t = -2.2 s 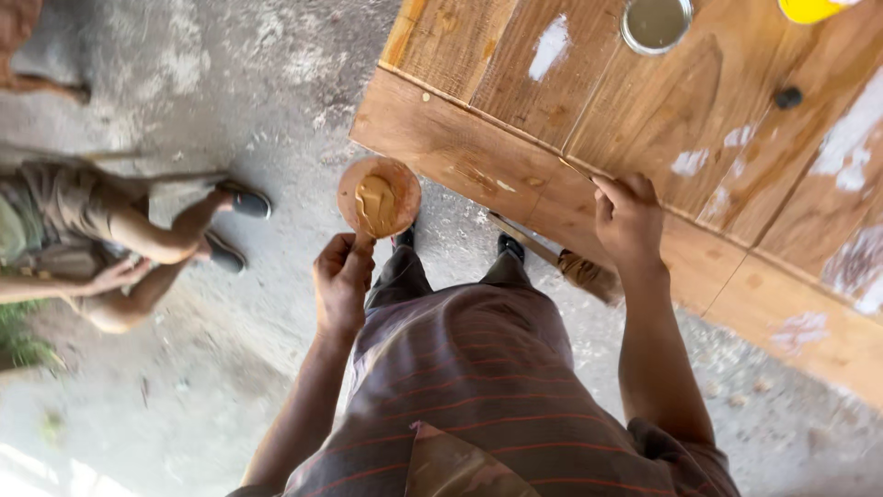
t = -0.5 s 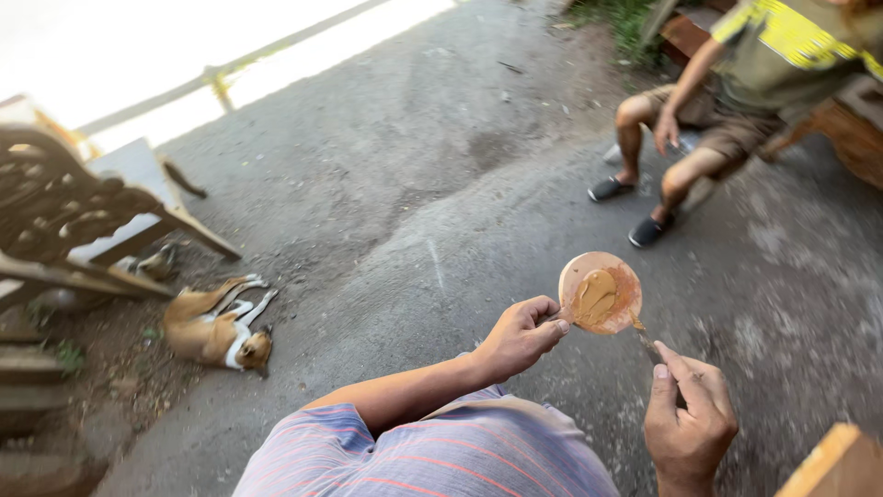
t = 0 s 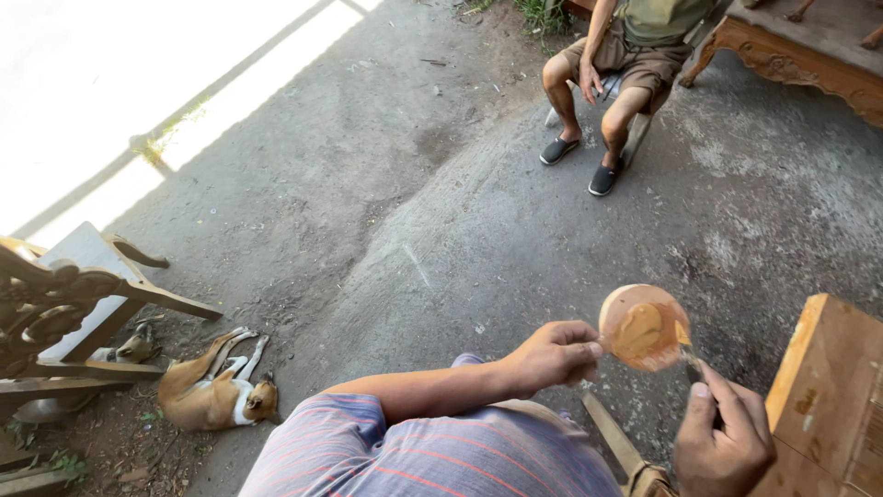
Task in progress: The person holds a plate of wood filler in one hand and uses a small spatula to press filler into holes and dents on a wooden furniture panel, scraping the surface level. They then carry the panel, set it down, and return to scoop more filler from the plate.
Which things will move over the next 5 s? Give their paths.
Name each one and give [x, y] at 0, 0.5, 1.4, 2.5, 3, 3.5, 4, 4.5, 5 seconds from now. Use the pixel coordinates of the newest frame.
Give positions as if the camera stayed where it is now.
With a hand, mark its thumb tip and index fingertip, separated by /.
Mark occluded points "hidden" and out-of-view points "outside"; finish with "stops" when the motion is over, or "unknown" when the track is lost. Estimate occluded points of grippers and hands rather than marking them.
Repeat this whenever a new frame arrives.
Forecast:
round plate of wood filler: [644, 327] [580, 340] outside outside outside outside outside outside outside
small metal spatula: [690, 359] [610, 391] outside outside outside outside outside outside outside
left hand: [599, 346]/[604, 354] [533, 364]/[536, 359] outside outside outside outside outside outside outside
right hand: [700, 384]/[701, 367] [621, 427]/[626, 406] outside outside outside outside outside outside outside

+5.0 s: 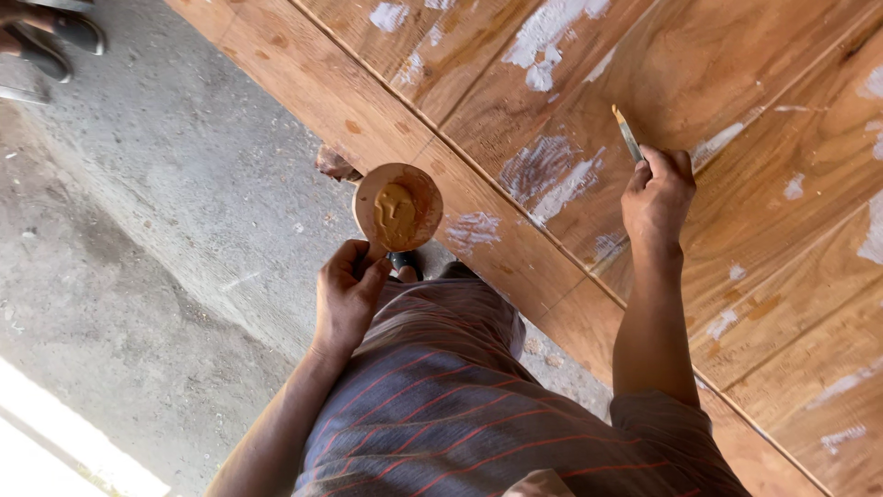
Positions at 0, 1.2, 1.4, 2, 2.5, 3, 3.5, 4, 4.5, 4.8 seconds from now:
round plate of wood filler: [397, 207] [411, 202] [411, 201] [418, 202] [392, 191] [357, 191] [359, 188] [347, 185] [327, 174] [293, 78]
small metal spatula: [629, 137] [635, 134] [642, 127] [650, 155] [624, 22] outside outside outside outside outside
left hand: [385, 262]/[380, 259] [393, 256]/[387, 253] [394, 256]/[391, 253] [399, 257]/[397, 252] [379, 248]/[375, 245] [350, 245]/[349, 243] [351, 242]/[350, 242] [341, 240]/[339, 239] [327, 229]/[325, 231] [322, 141]/[315, 157]
right hand: [644, 163]/[641, 146] [657, 161]/[649, 138] [663, 156]/[654, 130] [665, 182]/[659, 162] [618, 57]/[621, 50] outside outside outside outside outside

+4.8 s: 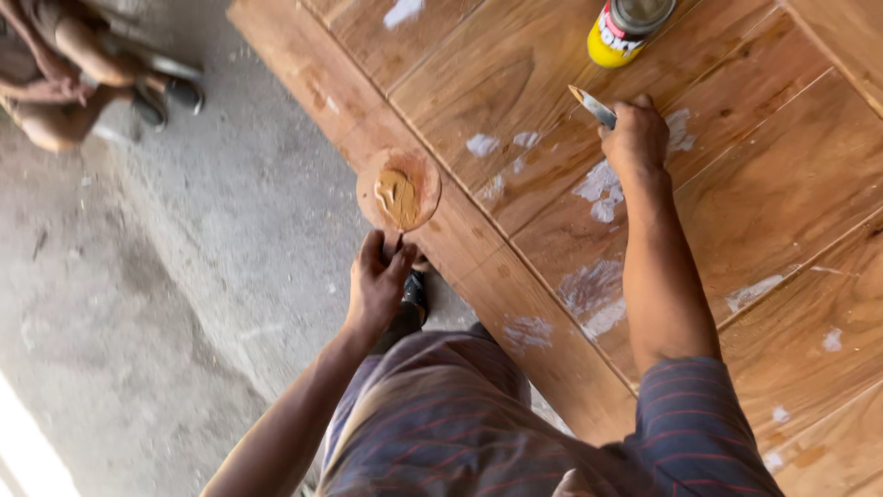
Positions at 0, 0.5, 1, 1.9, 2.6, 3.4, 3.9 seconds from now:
round plate of wood filler: [399, 189] outside outside outside outside outside outside
small metal spatula: [596, 109] outside [646, 34] outside outside outside outside
yellow can: [625, 28] [623, 13] [631, 59] outside outside outside outside
left hand: [411, 242]/[400, 253] outside outside outside outside outside outside
right hand: [593, 128]/[604, 103] outside [617, 28]/[696, 27] outside outside outside outside

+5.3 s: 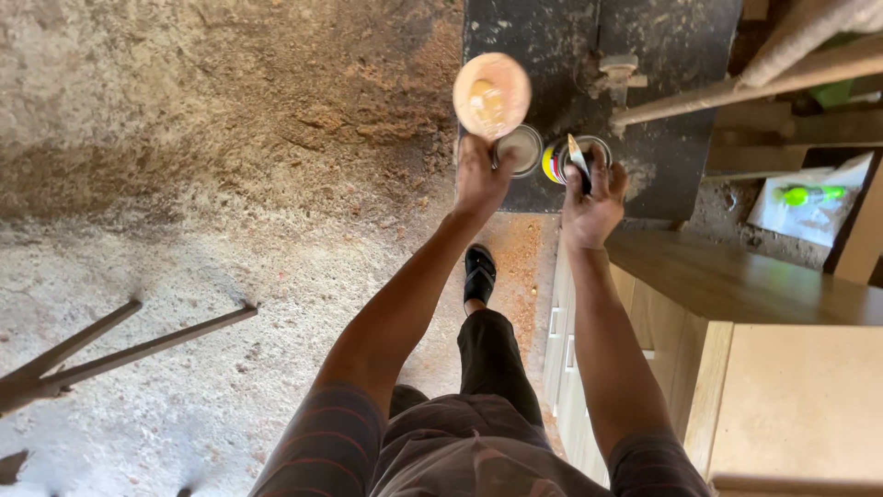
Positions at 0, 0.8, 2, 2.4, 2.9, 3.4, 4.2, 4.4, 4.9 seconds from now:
round plate of wood filler: [491, 95] [444, 240] [743, 407] [763, 399] hidden hidden hidden hidden hidden
small metal spatula: [578, 160] [555, 171] [775, 448] [757, 496] hidden hidden hidden hidden hidden
yellow can: [574, 160] [578, 155] [565, 144] stops
blue can: [516, 150] [502, 131] stops
left hand: [536, 122]/[497, 119] [466, 248]/[450, 248] [676, 400]/[681, 378] [545, 359]/[542, 302] outside outside outside outside outside
right hand: [554, 123]/[606, 86] [530, 152]/[556, 125] [779, 460]/[781, 446] [695, 392]/[702, 404] outside/[162, 494] outside/[26, 487] [3, 479]/[57, 457] [17, 481]/[71, 468] outside

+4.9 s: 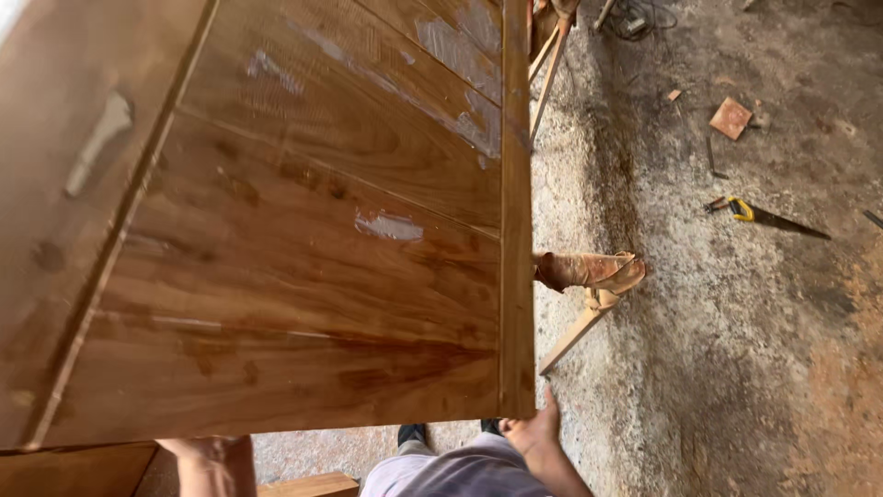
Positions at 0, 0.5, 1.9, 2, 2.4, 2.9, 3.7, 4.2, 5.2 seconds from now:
large wooden panel: [290, 207] [261, 140] hidden hidden [662, 333] [640, 267] [480, 286] [448, 280] [514, 294]
left hand: [142, 390]/[184, 348] [160, 318]/[221, 263] [475, 311]/[452, 307] [474, 328]/[453, 334] [484, 345]/[497, 361] [426, 345]/[431, 377] [292, 321]/[285, 358] [338, 354]/[303, 332] outside
right hand: [552, 377]/[515, 385] [509, 360]/[486, 377] unknown

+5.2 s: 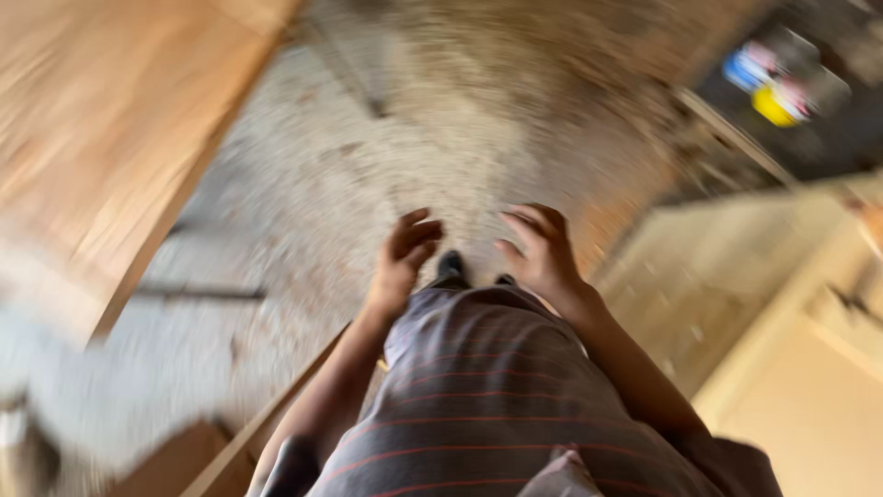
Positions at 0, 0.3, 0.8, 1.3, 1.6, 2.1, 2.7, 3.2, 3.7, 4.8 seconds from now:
round plate of wood filler: hidden outside outside [859, 237] [722, 162] [576, 59] outside outside outside [364, 129]
small metal spatula: hidden outside outside outside [860, 215] [655, 5] outside outside outside [355, 69]
left hand: [429, 244]/[428, 218] [515, 240]/[520, 229] outside/[875, 191] [825, 235]/[805, 234] [687, 178]/[673, 186] [547, 99]/[540, 102] outside outside [461, 11]/[458, 21] [409, 141]/[405, 148]
right hand: [499, 243]/[503, 215] [634, 279]/[656, 263] [862, 281]/outside [872, 307]/[875, 301] [807, 264]/[812, 254] [658, 84]/[659, 64] outside outside outside [380, 39]/[361, 48]

